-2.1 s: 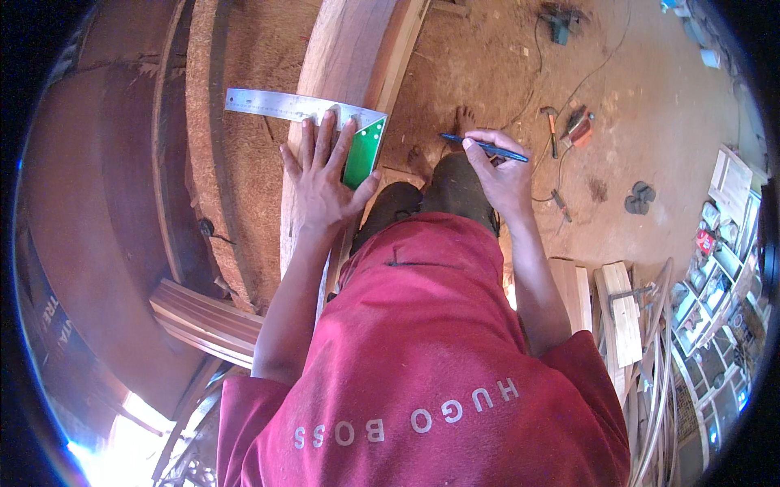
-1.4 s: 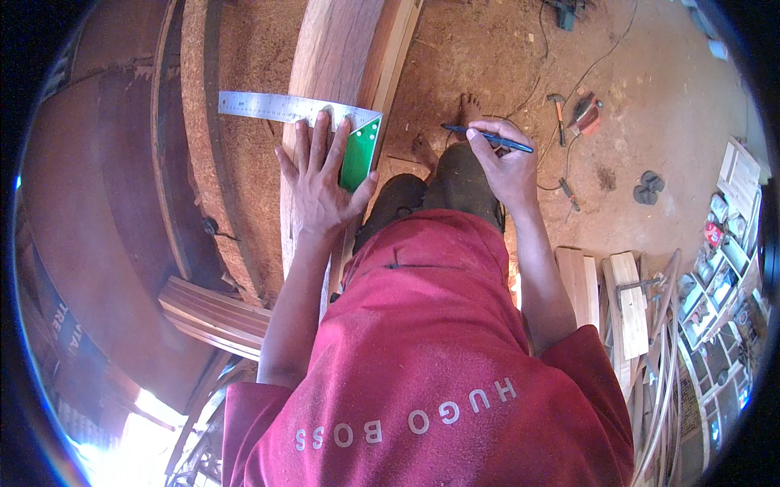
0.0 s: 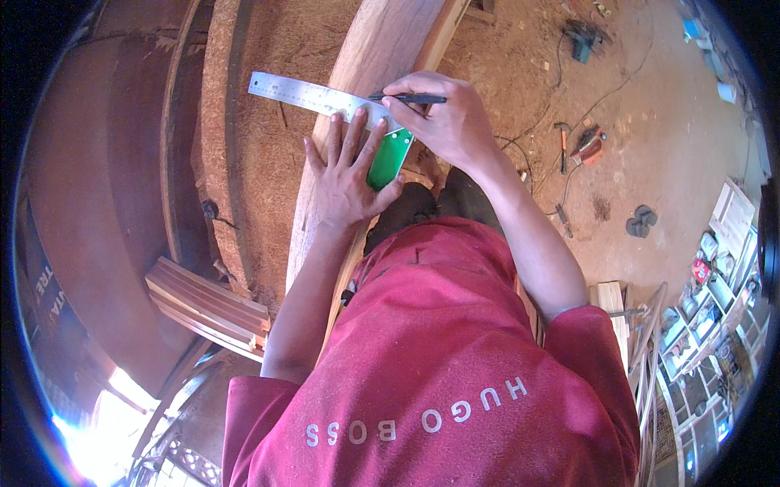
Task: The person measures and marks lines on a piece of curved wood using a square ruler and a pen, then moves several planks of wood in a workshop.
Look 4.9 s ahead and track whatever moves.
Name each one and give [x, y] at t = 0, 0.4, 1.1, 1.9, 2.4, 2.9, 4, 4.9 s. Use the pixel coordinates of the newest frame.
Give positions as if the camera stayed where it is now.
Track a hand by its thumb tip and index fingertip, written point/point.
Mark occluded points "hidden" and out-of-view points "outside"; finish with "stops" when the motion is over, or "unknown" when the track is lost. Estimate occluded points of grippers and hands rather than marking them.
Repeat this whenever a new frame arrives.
metal try square with green handle: [344, 103] [345, 105] [342, 103] [342, 130] [346, 112] hidden [345, 112] [342, 109]
dark blue pen: [409, 97] [432, 105] [392, 93] [508, 169] [520, 162] [516, 158] [434, 113] [403, 100]
left hand: [403, 177]/[381, 122] [400, 177]/[380, 123] [402, 176]/[382, 122] [390, 199]/[370, 148] [395, 181]/[375, 127] unknown
right hand: [391, 104]/[391, 92] [405, 108]/[408, 101] [377, 101]/[383, 92] [489, 165]/[492, 159] [502, 156]/[504, 152] [496, 154]/[498, 148] [413, 115]/[416, 107] [385, 106]/[391, 98]

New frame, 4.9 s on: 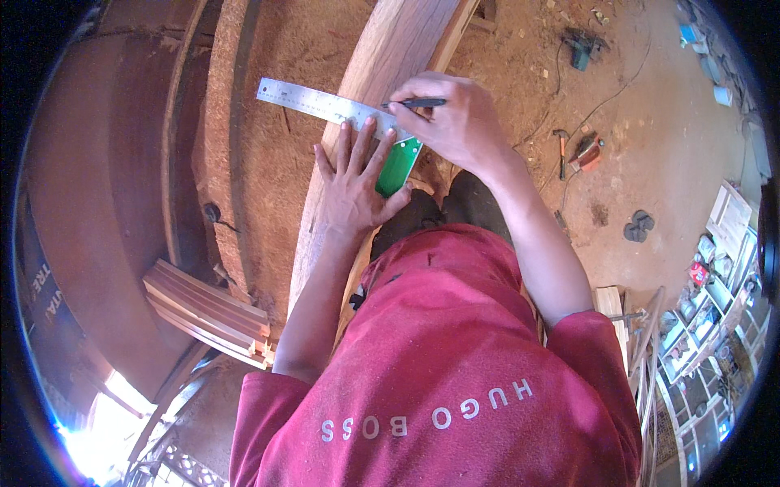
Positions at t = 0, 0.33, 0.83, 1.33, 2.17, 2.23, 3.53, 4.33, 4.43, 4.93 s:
metal try square with green handle: [351, 112] [351, 113] [351, 114] [358, 144] [349, 338] [354, 340] [477, 311] [406, 334] [400, 335] [318, 392]
dark blue pen: [414, 103] [435, 115] [434, 117] [557, 145] outside outside [318, 94] [357, 128] [366, 115] [388, 104]
left hand: [411, 187]/[391, 131] [410, 186]/[391, 131] [413, 187]/[392, 132] [398, 222]/[377, 185] [374, 362]/[377, 344] [388, 368]/[389, 350] [485, 335]/[487, 323] [414, 354]/[417, 344] [410, 359]/[413, 347] [337, 371]/[332, 376]
right hand: [397, 109]/[402, 102] [410, 119]/[414, 114] [415, 122]/[418, 114] [549, 124]/[539, 138] [430, 10]/[431, 7] [422, 12]/[423, 9] [314, 129]/[312, 128] [357, 164]/[356, 154] [364, 152]/[364, 142] [371, 122]/[366, 123]

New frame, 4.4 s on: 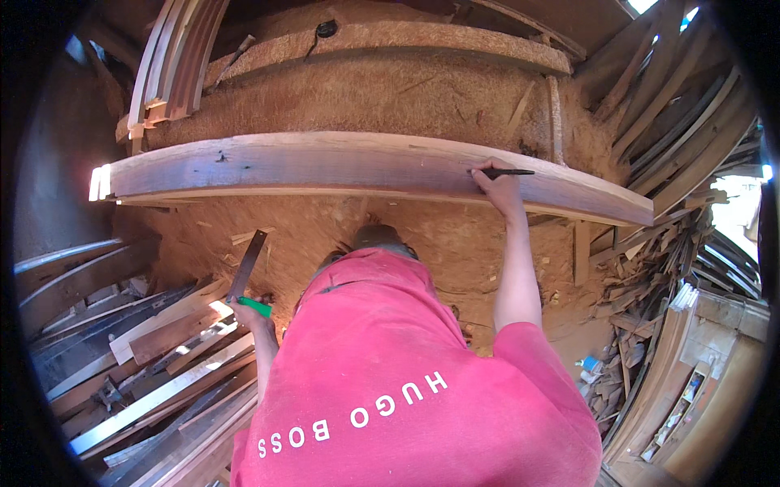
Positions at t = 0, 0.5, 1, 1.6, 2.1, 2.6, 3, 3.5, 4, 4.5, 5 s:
metal try square with green handle: [244, 273] [164, 208] [348, 135] [351, 157] [367, 152] stops
dark blue pen: [501, 172] [522, 187] [375, 204] [361, 222] [365, 214] stops
left hand: [227, 299]/[238, 294] [204, 221]/[193, 217] [335, 197]/[339, 180] [308, 227]/[347, 192] [323, 203]/[361, 179] stops
right hand: [471, 175]/[474, 173] [507, 178]/[499, 174] [345, 202]/[344, 202] [343, 204]/[342, 195] [350, 193]/[346, 185] stops

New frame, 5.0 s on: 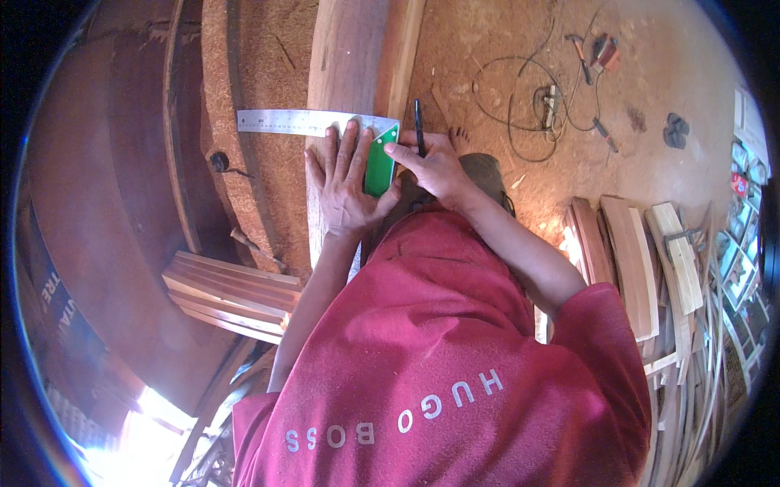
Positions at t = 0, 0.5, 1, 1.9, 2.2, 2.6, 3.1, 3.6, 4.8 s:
dark blue pen: [419, 128] [393, 89] [367, 93] [391, 96] [360, 97] [404, 94] [396, 104] [480, 113] [481, 113]
right hand: [390, 146]/[383, 144] [373, 90]/[377, 90] [350, 105]/[353, 96] [373, 105]/[378, 98] [345, 108]/[349, 100] [383, 107]/[388, 100] [377, 115]/[382, 106] [458, 116]/[460, 105] [456, 117]/[461, 107]

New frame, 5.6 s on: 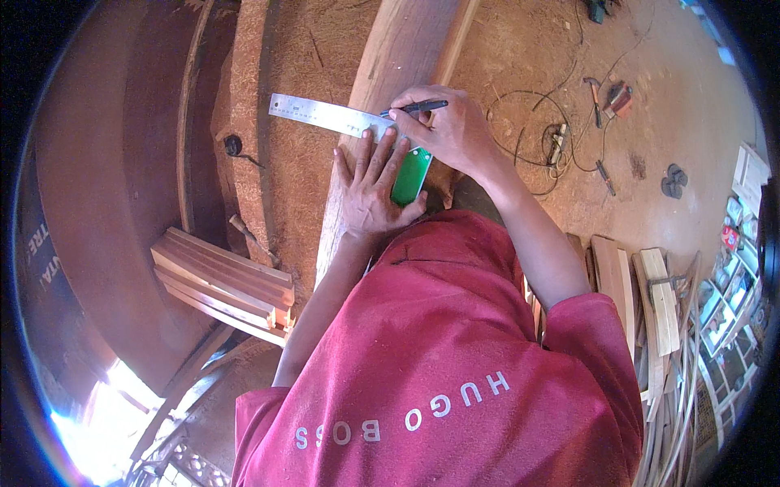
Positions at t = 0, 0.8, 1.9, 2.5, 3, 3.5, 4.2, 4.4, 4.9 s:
metal try square with green handle: [363, 123] [362, 121] [366, 122] [368, 130] [378, 96] stops
dark blue pen: [416, 107] [407, 103] [488, 130] [534, 137] [534, 133] [532, 125] [525, 116] [512, 108] [457, 80]
left hand: [427, 194]/[402, 140] [429, 193]/[405, 139] [428, 192]/[406, 138] [419, 197]/[399, 145] [432, 166]/[408, 111] stops
right hand: [398, 117]/[401, 109] [396, 113]/[402, 106] [466, 134]/[470, 127] [516, 135]/[519, 130] [515, 129]/[518, 124] [513, 120]/[516, 116] [504, 113]/[507, 107] [489, 104]/[491, 99] [432, 82]/[435, 76]

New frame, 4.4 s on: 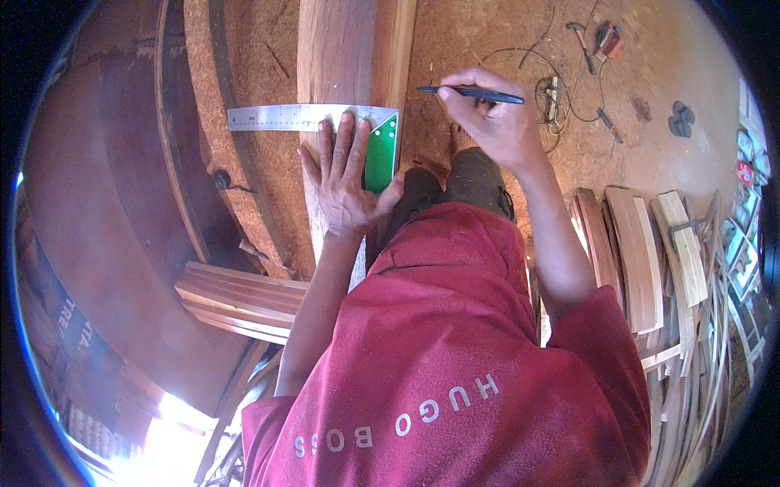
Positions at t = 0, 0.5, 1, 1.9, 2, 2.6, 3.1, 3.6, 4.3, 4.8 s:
dark blue pen: [472, 94] [397, 82] [367, 89] [379, 86] [371, 85] [495, 88] [506, 97] [505, 96] [489, 100] [487, 100]
right hand: [443, 96]/[446, 89] [368, 95]/[372, 84] [348, 100]/[350, 89] [357, 97]/[365, 88] [351, 96]/[359, 87] [468, 93]/[473, 86] [480, 99]/[482, 92] [479, 96]/[483, 89] [464, 101]/[468, 95] [461, 100]/[467, 97]

